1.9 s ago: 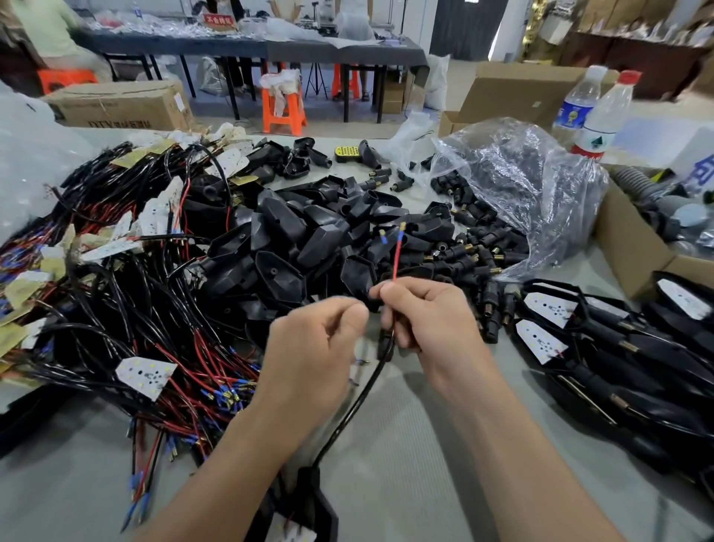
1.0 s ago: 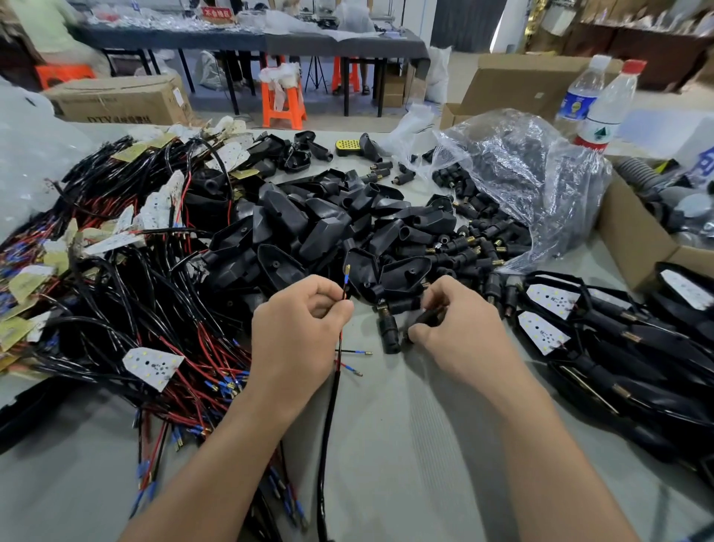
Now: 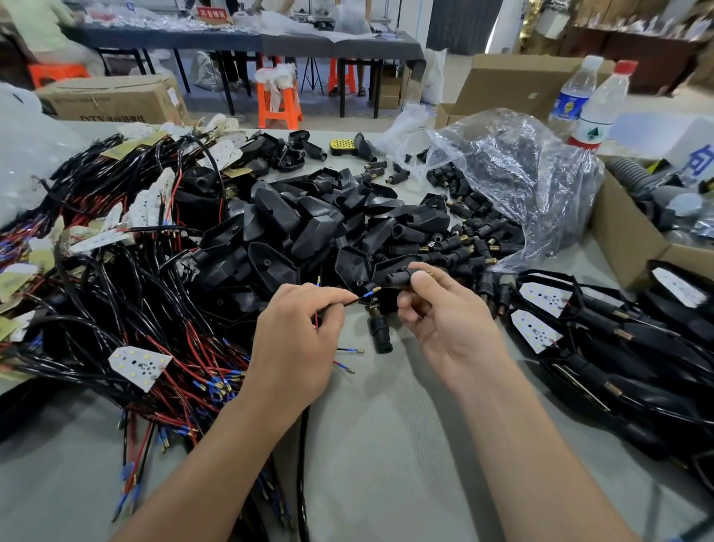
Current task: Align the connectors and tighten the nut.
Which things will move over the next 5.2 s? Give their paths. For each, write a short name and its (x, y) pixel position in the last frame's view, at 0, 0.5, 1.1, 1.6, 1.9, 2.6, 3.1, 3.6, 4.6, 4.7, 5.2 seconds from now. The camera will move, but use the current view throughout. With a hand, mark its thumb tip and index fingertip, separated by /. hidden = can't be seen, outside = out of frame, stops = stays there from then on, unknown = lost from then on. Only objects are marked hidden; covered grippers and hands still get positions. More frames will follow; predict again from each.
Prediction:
black lamp housing with LED board and cable: (301, 492) (298, 490) (299, 484) (320, 480) (319, 480) (302, 488) (336, 489) (335, 485) (351, 476) (350, 476) (348, 486)
black stem connector with brass thread: (402, 278) (400, 282) (370, 296) (366, 299) (369, 300) (369, 322) (387, 293) (387, 295) (383, 289) (382, 288) (375, 298)
left hand: (335, 304)/(358, 298) (337, 311)/(358, 302) (355, 317)/(354, 277) (362, 323)/(361, 325) (358, 326)/(362, 325) (336, 300)/(340, 282) (342, 311)/(350, 320) (337, 301)/(344, 312) (334, 312)/(342, 329) (334, 314)/(342, 332) (346, 313)/(348, 315)
right hand: (408, 277)/(406, 266) (401, 286)/(394, 263) (380, 301)/(371, 280) (374, 301)/(366, 286) (379, 303)/(367, 285) (378, 290)/(355, 303) (405, 274)/(379, 278) (406, 276)/(381, 277) (403, 275)/(378, 274) (403, 274)/(378, 273) (394, 279)/(372, 281)

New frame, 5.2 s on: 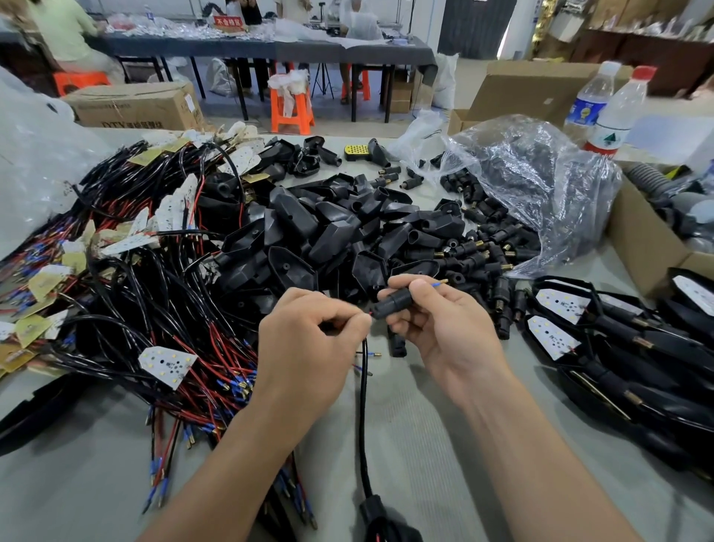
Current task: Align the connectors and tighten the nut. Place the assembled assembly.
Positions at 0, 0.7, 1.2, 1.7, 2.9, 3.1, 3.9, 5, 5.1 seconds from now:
black lamp housing with LED board and cable: (367, 486) (374, 494) (368, 491) (374, 496) (367, 412) (380, 367) (344, 312) stops
black stem connector with brass thread: (393, 303) (389, 304) (381, 316) (409, 337) (390, 328) (410, 300) (388, 300) (394, 304) (385, 309)
left hand: (364, 317)/(367, 319) (369, 313)/(367, 302) (393, 327)/(390, 306) (407, 350)/(416, 366) (380, 333)/(404, 344) (393, 340)/(394, 308) (337, 299)/(339, 291) (338, 303)/(332, 312) (332, 302)/(323, 312)
right hand: (412, 285)/(390, 286) (407, 282)/(387, 283) (392, 285)/(369, 284) (446, 253)/(431, 260) (394, 298)/(379, 302) (420, 275)/(423, 280) (399, 297)/(398, 284) (398, 280)/(405, 304) (387, 288)/(391, 305)

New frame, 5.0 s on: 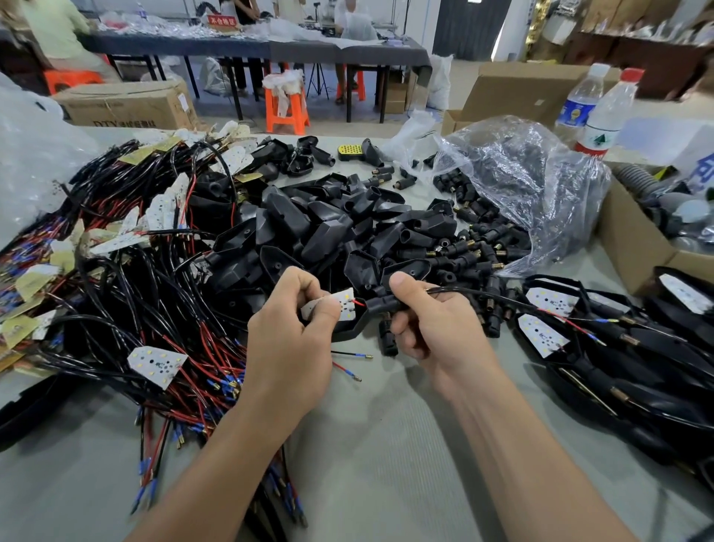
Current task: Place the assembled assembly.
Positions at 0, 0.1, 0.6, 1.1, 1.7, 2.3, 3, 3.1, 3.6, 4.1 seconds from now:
black lamp housing with LED board and cable: (337, 311) (336, 313) (347, 303) (332, 300) (321, 299) (456, 275) (502, 272) stops
black stem connector with brass thread: (386, 303) (377, 308) (389, 294) (381, 294) (380, 295) (450, 297) (537, 300) stops
black plastic lamp housing: hidden hidden hidden hidden (322, 360) (322, 360) (316, 311) (318, 317) (314, 344) hidden
left hand: (328, 302)/(322, 311) (322, 302)/(313, 311) (335, 293)/(335, 298) (327, 288)/(316, 259) (327, 285)/(325, 281) (310, 301)/(324, 285) (309, 290)/(312, 275) (312, 298)/(316, 279) (215, 295)/(193, 261) (218, 267)/(229, 240)
right hand: (389, 279)/(396, 303) (377, 287)/(382, 305) (387, 276)/(381, 302) (382, 277)/(375, 296) (366, 301)/(375, 283) (468, 290)/(447, 252) (413, 327)/(395, 303) (411, 324)/(394, 305) (306, 344)/(314, 340) (304, 324)/(286, 325)

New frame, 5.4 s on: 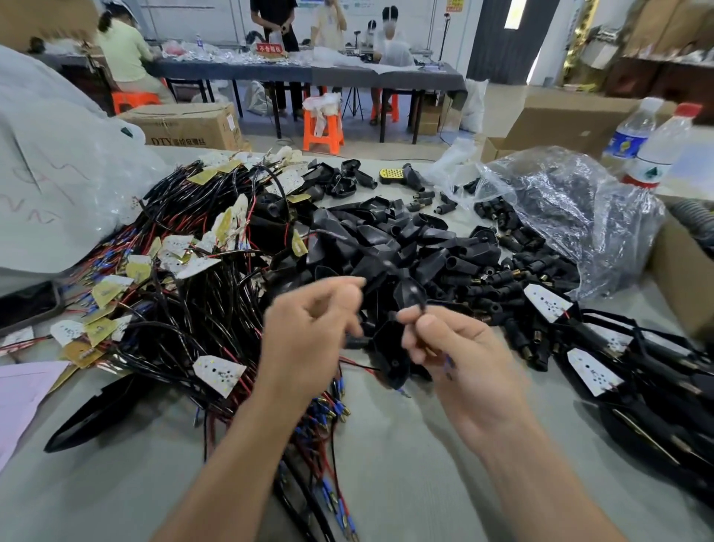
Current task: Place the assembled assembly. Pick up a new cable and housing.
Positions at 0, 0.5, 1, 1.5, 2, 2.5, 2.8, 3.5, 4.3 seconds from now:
black plastic lamp housing: (390, 352) (391, 355) (391, 358) (382, 319) (395, 323) (388, 317) (397, 320) (394, 317) (418, 328)
black cable with LED board and red lead: (374, 259) (444, 275) (500, 308) (483, 310) (489, 316) (509, 323) (528, 327) (499, 323) (473, 317)
left hand: (354, 290)/(369, 288) (426, 362)/(423, 367) (370, 335)/(368, 282) (359, 318)/(362, 301) (372, 320)/(364, 297) (361, 323)/(353, 303) (369, 326)/(361, 307) (368, 326)/(357, 308) (377, 310)/(399, 311)
right hand: (406, 327)/(395, 327) (417, 327)/(404, 326) (486, 301)/(489, 300) (447, 321)/(447, 323) (434, 325)/(432, 316) (435, 331)/(430, 313) (449, 318)/(455, 301) (438, 323)/(440, 312) (414, 323)/(426, 313)

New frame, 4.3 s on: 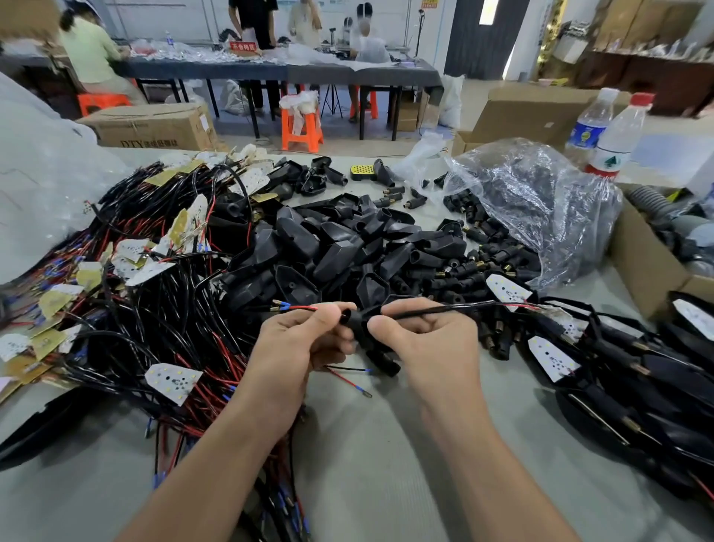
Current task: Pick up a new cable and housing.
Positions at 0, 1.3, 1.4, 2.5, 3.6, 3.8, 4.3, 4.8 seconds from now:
black plastic lamp housing: (374, 324) (420, 300) (411, 307) (370, 318) (369, 391) (324, 472) (330, 515) (347, 498)
black cable with LED board and red lead: (430, 311) (353, 330) (373, 322) (348, 328) (299, 350) (320, 320) (404, 353) (424, 367)
left hand: (335, 307)/(356, 307) (296, 297)/(294, 276) (353, 318)/(355, 290) (355, 331)/(357, 323) (260, 292)/(291, 291) (317, 288)/(353, 318) (408, 364)/(416, 416) (428, 395)/(419, 442)
right hand: (371, 319)/(383, 309) (434, 292)/(426, 280) (421, 300)/(409, 283) (358, 348)/(350, 316) (378, 400)/(365, 378) (349, 380)/(344, 384) (424, 297)/(410, 294) (477, 281)/(479, 278)

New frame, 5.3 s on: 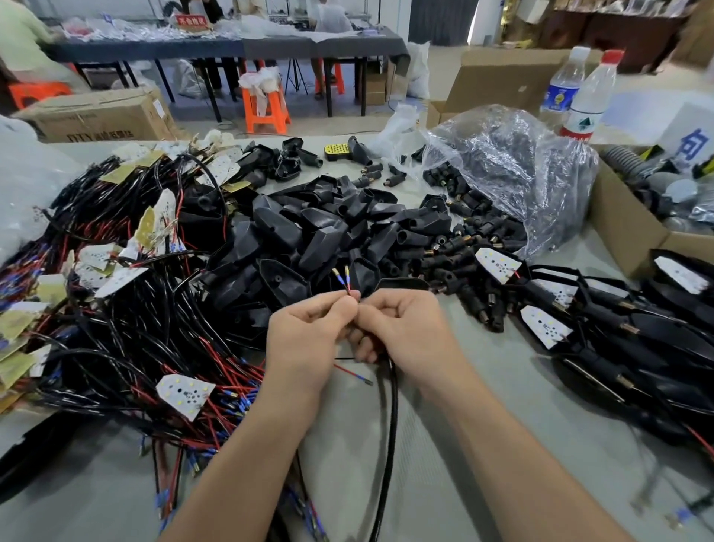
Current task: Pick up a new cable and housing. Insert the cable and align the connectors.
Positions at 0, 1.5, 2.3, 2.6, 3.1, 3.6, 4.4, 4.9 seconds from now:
black cable with LED board and red lead: (393, 430) (376, 462) (336, 500) (331, 496) (312, 504) (342, 490) (344, 500) (354, 477)
black stem connector with brass thread: hidden (426, 308) (416, 280) (396, 285) (373, 286) (353, 301) (354, 307) (373, 305)
left hand: (351, 303)/(365, 298) (368, 337)/(370, 331) (358, 320)/(372, 309) (357, 316)/(369, 302) (342, 324)/(353, 310) (361, 322)/(333, 284) (345, 341)/(348, 343) (362, 347)/(365, 332)
right hand: (351, 313)/(349, 327) (422, 317)/(426, 301) (422, 280)/(423, 270) (401, 288)/(401, 272) (381, 286)/(376, 272) (360, 305)/(355, 288) (356, 313)/(348, 299) (366, 320)/(366, 309)

